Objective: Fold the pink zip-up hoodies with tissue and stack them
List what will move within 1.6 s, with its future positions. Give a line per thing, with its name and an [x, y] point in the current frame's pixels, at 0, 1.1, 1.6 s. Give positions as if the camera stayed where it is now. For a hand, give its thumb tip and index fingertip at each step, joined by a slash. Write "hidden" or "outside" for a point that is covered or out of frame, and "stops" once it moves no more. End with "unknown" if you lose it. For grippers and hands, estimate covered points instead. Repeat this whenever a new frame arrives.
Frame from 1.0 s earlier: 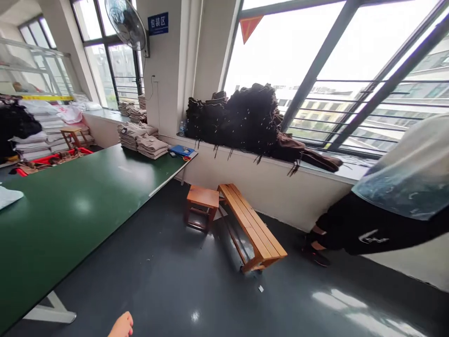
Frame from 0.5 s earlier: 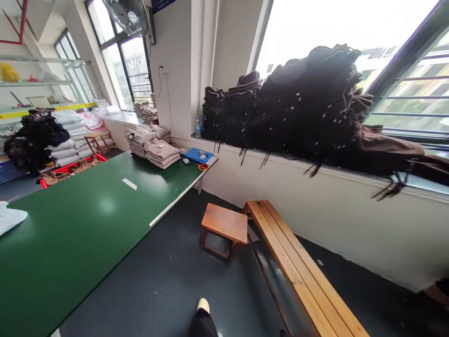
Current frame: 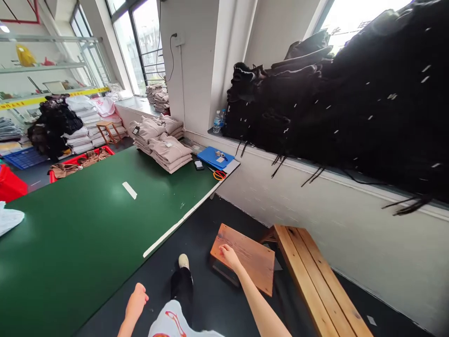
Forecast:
right hand: [220, 246]/[221, 250] [218, 117]/[220, 112] [216, 111]/[220, 112]

